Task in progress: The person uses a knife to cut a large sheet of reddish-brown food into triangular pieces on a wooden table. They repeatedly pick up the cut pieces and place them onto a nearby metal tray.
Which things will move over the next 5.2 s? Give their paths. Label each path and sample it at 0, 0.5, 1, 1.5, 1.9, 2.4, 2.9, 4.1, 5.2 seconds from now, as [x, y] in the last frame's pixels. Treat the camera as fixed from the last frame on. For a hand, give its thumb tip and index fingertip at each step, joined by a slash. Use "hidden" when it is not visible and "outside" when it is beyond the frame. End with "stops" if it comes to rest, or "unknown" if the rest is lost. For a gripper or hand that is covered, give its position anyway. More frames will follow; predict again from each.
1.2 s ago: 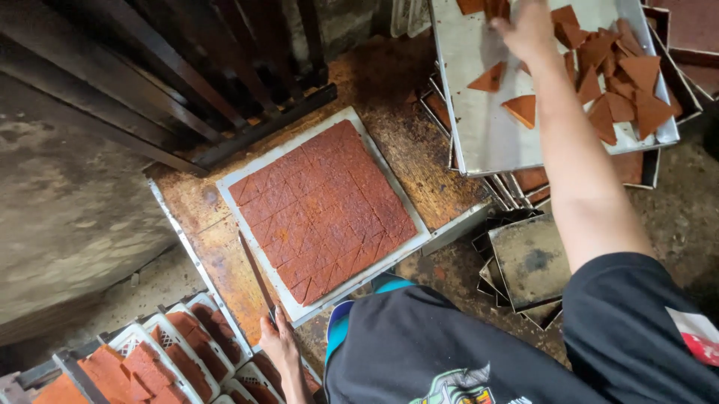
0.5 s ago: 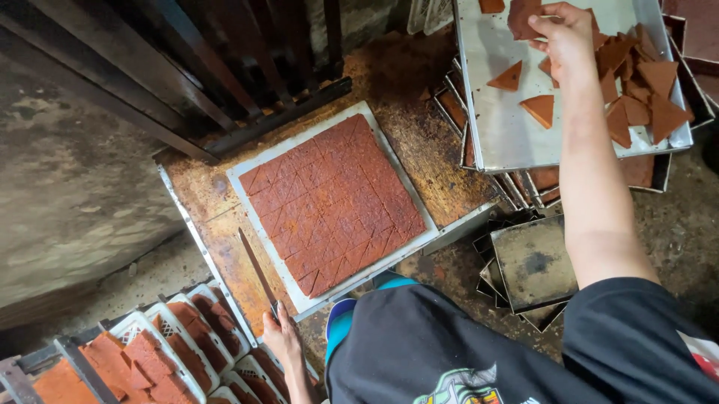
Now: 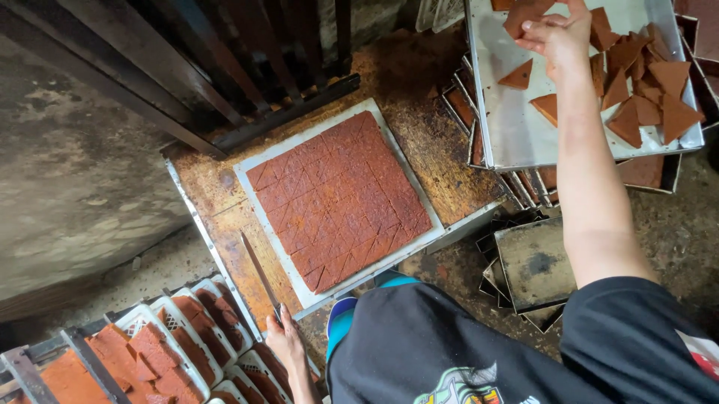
long kitchen knife: [261, 277] [259, 279] [245, 300] [264, 287] [261, 288] [254, 274] [278, 297] [256, 286] [240, 372]
reddish-brown cake piece: [524, 18] [520, 18] [261, 267] [262, 282] [263, 286] [263, 284] [262, 283] [267, 273] [261, 266]
left hand: [281, 307]/[287, 320] [280, 308]/[286, 321] [273, 326]/[275, 332] [284, 312]/[287, 319] [281, 312]/[283, 318] [276, 300]/[277, 307] [299, 325]/[298, 335] [271, 314]/[271, 322] [262, 389]/[265, 400]
right hand: [525, 25]/outside [516, 25]/outside [266, 267]/[259, 252] [267, 284]/[252, 273] [268, 288]/[254, 275] [270, 285]/[257, 276] [270, 285]/[257, 273] [267, 273]/[267, 267] [260, 266]/[261, 257]

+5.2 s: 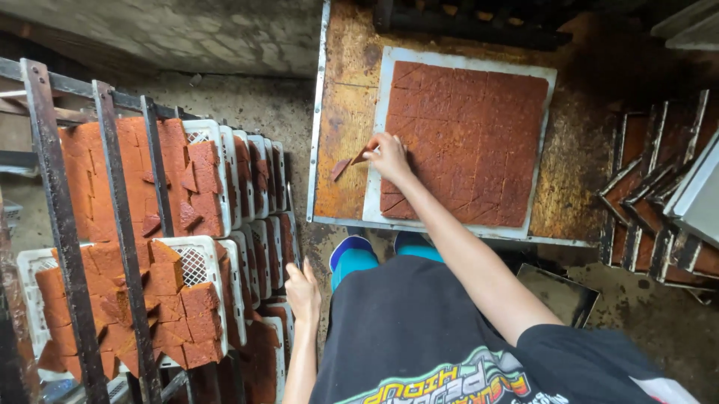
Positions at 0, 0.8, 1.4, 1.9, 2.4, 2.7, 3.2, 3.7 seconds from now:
long kitchen knife: [295, 233] [377, 178] [396, 180] [390, 181] [403, 161] [399, 170] [368, 173] [368, 162]
reddish-brown cake piece: [362, 156] outside hidden hidden hidden hidden hidden hidden
left hand: [309, 260]/[302, 269] [372, 212]/[359, 222] [392, 212]/[377, 225] [391, 213]/[377, 225] [402, 195]/[388, 207] [397, 204]/[383, 215] [372, 198]/[361, 204] [369, 201]/[356, 199]
right hand: [362, 156]/[368, 148] outside outside outside outside outside outside outside

